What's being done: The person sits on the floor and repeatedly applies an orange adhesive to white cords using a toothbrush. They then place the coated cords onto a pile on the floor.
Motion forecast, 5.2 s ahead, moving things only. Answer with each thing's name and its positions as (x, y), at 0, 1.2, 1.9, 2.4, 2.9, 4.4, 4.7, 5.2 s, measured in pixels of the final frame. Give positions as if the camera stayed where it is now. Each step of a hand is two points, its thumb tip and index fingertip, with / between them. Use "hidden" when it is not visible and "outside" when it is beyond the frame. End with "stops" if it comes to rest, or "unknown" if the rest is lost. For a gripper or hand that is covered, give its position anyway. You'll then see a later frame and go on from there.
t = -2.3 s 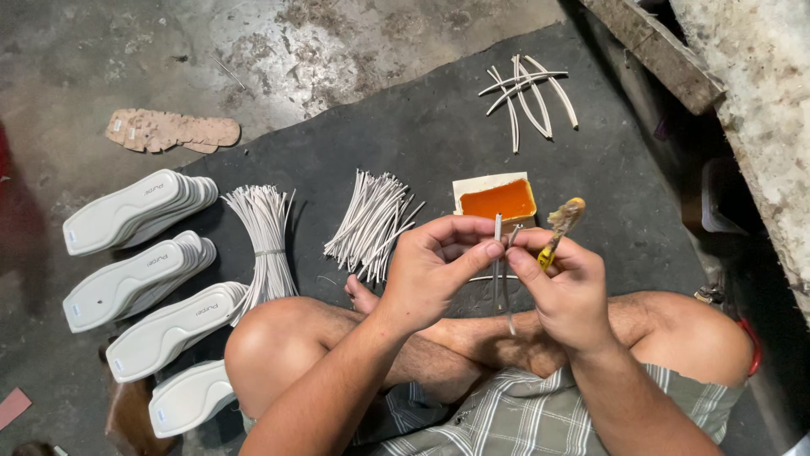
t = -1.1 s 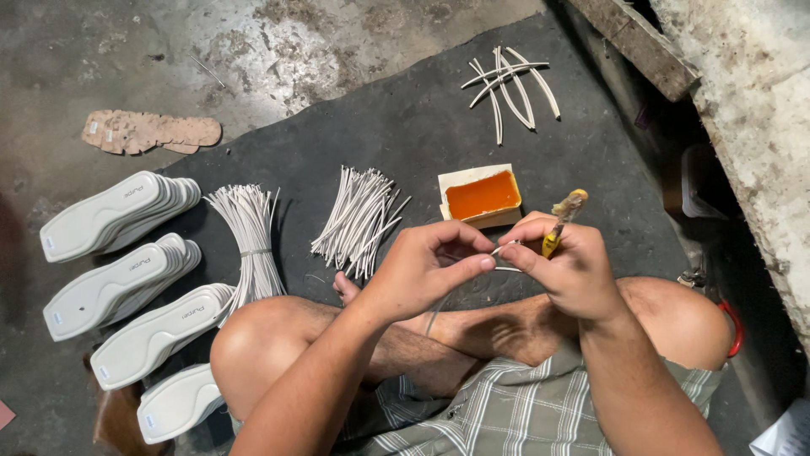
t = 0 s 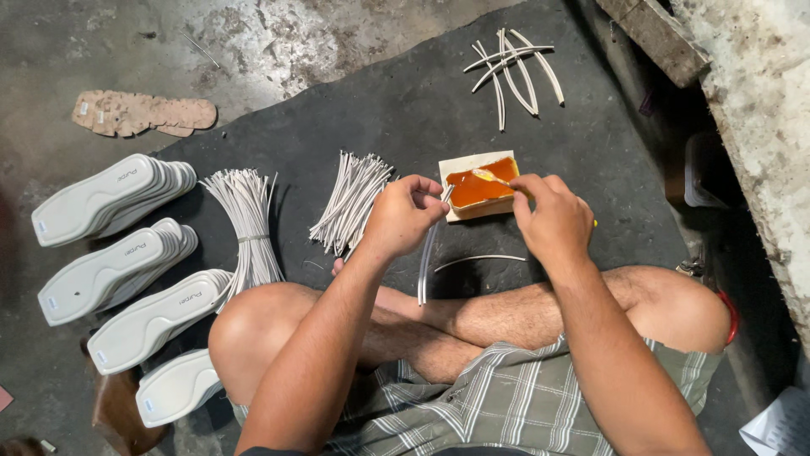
yellow toothbrush: (509, 184) (498, 215) (508, 204) (527, 190) (515, 196) (592, 65) (561, 78) (530, 177)
pair of white cords: (429, 241) (452, 215) (444, 186) (454, 251) (445, 251) (547, 58) (538, 58) (538, 58)
left hand: (445, 207)/(438, 192) (444, 174)/(415, 177) (468, 232)/(483, 217) (467, 218)/(465, 208) (460, 212)/(461, 200) (405, 210)/(402, 202) (410, 202)/(409, 195) (482, 215)/(459, 198)
right hand: (520, 196)/(517, 185) (472, 240)/(463, 243) (493, 234)/(494, 242) (527, 200)/(530, 184) (529, 207)/(530, 191) (547, 84)/(570, 94) (527, 102)/(547, 103) (489, 206)/(487, 199)

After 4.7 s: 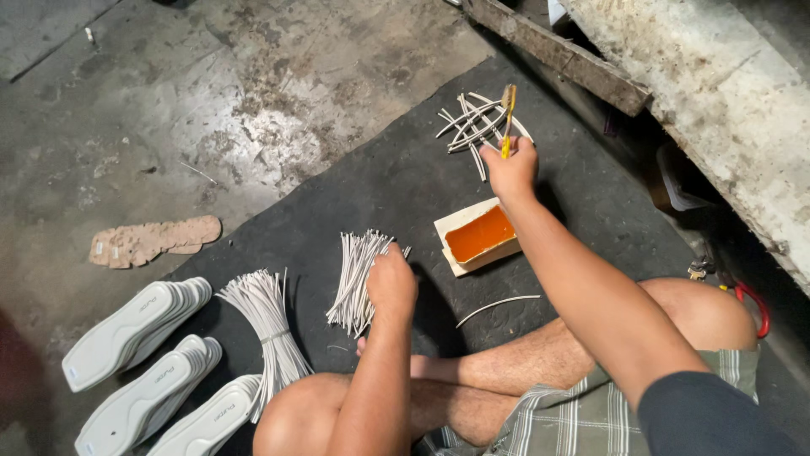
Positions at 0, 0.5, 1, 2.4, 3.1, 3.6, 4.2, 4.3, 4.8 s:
yellow toothbrush: (508, 122) (499, 224) (558, 196) (535, 222) (498, 232) (489, 243) (489, 245) (497, 234) (493, 227)
white cord: (496, 303) (496, 303) (494, 310) (490, 330) (441, 320) (440, 335) (419, 249) (419, 248) (437, 253)
pair of white cords: hidden (455, 313) (497, 286) (497, 327) (446, 312) (446, 326) (420, 237) (420, 237) (437, 246)
left hand: (397, 262)/(394, 255) (464, 270)/(438, 258) (442, 306)/(446, 298) (481, 283)/(469, 262) (446, 263)/(427, 241) (450, 270)/(427, 244) (377, 225)/(354, 231) (378, 225)/(352, 232) (488, 297)/(478, 284)
right hand: (483, 148)/(501, 145) (468, 259)/(465, 252) (513, 232)/(507, 223) (494, 266)/(489, 260) (510, 244)/(502, 227) (508, 248)/(502, 235) (467, 265)/(460, 272) (473, 262)/(464, 251) (486, 241)/(490, 243)

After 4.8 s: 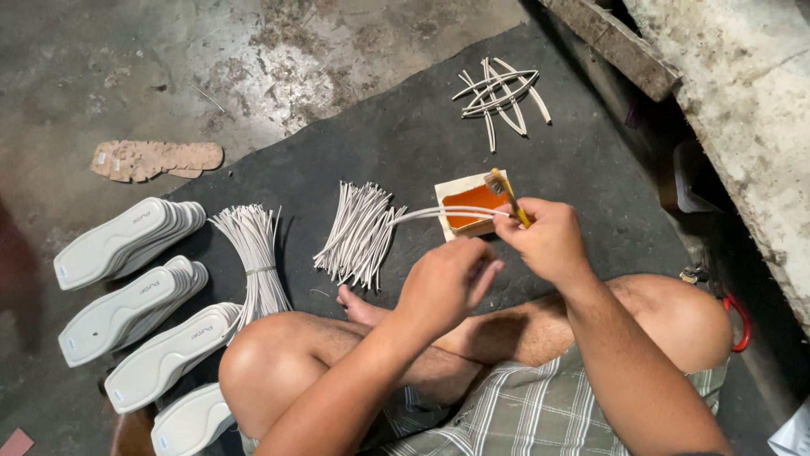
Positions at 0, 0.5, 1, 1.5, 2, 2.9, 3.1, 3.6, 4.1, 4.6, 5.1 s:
yellow toothbrush: (510, 199) (537, 189) (515, 199) (503, 208) (500, 212) (507, 102) (511, 103) (544, 189) (560, 193) (560, 194) (557, 200)
white cord: (449, 213) (462, 274) (454, 274) (448, 289) (468, 248) hidden hidden hidden hidden hidden hidden
pair of white cords: (449, 209) (463, 273) (457, 274) (450, 288) (470, 245) (491, 104) (500, 104) stops
pair of white cords: hidden hidden hidden hidden hidden hidden hidden (454, 269) (485, 280) (470, 281) (468, 283)
left hand: (493, 263)/(486, 249) (480, 244)/(474, 231) (465, 234)/(463, 221) (461, 237)/(461, 227) (456, 207)/(451, 199) (388, 228)/(385, 224) (396, 224)/(389, 215) (469, 248)/(467, 234) (480, 246)/(481, 230) stops
right hand: (500, 212)/(505, 215) (491, 231)/(484, 222) (519, 207)/(517, 192) (525, 218)/(518, 204) (474, 241)/(475, 210) (511, 110)/(495, 60) (508, 102)/(516, 69) (495, 218)/(489, 214) (507, 222)/(499, 211) (504, 226)/(495, 213) (501, 229)/(495, 218)

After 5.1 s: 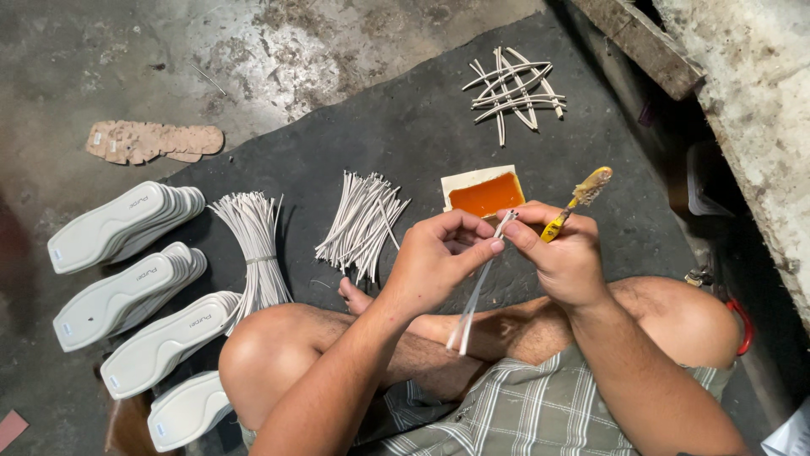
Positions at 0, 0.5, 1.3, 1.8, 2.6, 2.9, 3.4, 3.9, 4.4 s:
yellow toothbrush: (572, 204) (510, 200) (501, 212) (514, 195) (509, 211) (508, 209) (507, 218) (534, 210) (517, 205)
pair of white cords: (477, 285) (430, 249) (440, 273) (447, 274) (447, 203) (451, 203) (394, 253) (460, 263) (444, 259)
left hand: (498, 247)/(491, 236) (442, 209)/(436, 205) (459, 220)/(459, 217) (465, 225)/(463, 220) (420, 174)/(413, 172) (427, 171)/(421, 165) (474, 240)/(481, 231) (480, 233)/(478, 220) (457, 215)/(462, 206)
right hand: (513, 231)/(507, 220) (512, 208)/(513, 192) (510, 223)/(505, 204) (518, 209)/(520, 194) (477, 242)/(477, 224) (484, 236)/(481, 243) (494, 241)/(491, 240) (495, 229)/(496, 215) (527, 207)/(527, 197)

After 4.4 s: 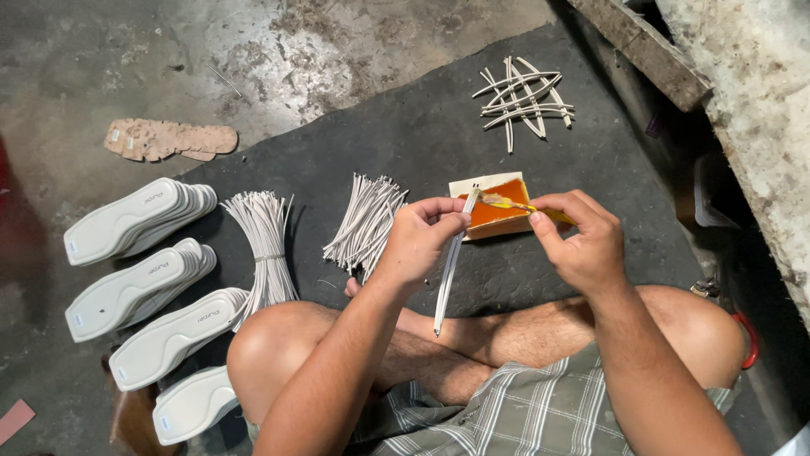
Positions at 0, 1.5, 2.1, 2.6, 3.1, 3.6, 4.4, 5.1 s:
yellow toothbrush: (525, 208) (530, 114) (523, 79) (517, 106) (517, 195) (529, 189) (561, 204) (561, 253)
pair of white cords: (451, 260) (530, 96) (512, 89) (510, 98) stops
pair of white cords: hidden hidden (426, 207) (397, 204) (396, 193) (477, 233) (475, 265) (495, 230)
left hand: (466, 216)/(470, 208) (413, 248)/(410, 250) (420, 240)/(414, 225) (385, 218)/(382, 218) (390, 215)/(381, 209) (474, 255)/(470, 243) (491, 245)/(478, 233) (490, 243)/(491, 223)
right hand: (534, 210)/(535, 200) (544, 123)/(544, 88) (525, 101)/(545, 73) (512, 123)/(530, 101) (496, 209)/(500, 201) (488, 218)/(482, 217) (507, 228)/(499, 222) (509, 251)/(505, 238)

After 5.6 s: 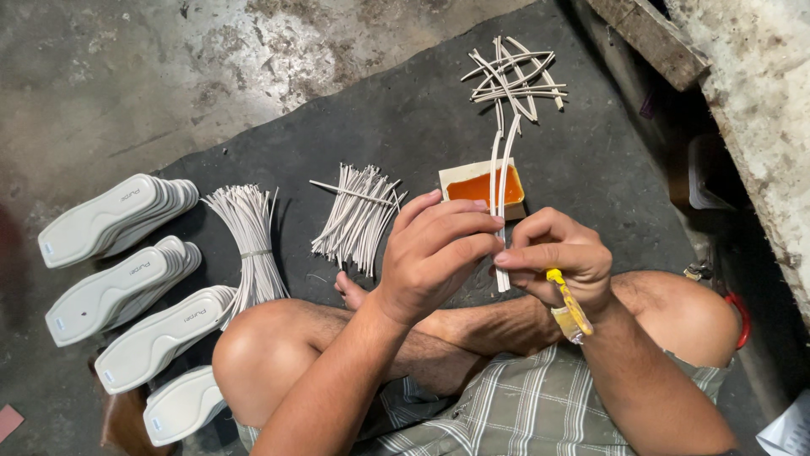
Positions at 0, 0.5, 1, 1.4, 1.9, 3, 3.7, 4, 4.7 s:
yellow toothbrush: (567, 301) (547, 198) (523, 209) (499, 241) (511, 200) (505, 197) (516, 200) (485, 190) (531, 64)
pair of white cords: (499, 203) (466, 270) (451, 274) (448, 214) (433, 194) (444, 260) (459, 254) (458, 211) (528, 71)
left hand: (491, 248)/(492, 243) (470, 236)/(468, 215) (458, 233)/(460, 218) (438, 189)/(432, 177) (407, 172)/(398, 165) (462, 217)/(462, 207) (465, 217)/(465, 207) (440, 191)/(436, 187) (386, 216)/(384, 213)
right hand: (502, 274)/(504, 258) (540, 211)/(547, 187) (532, 216)/(529, 200) (482, 249)/(474, 246) (484, 225)/(482, 200) (511, 207)/(513, 189) (496, 216)/(500, 198) (461, 220)/(469, 195) (526, 89)/(553, 65)

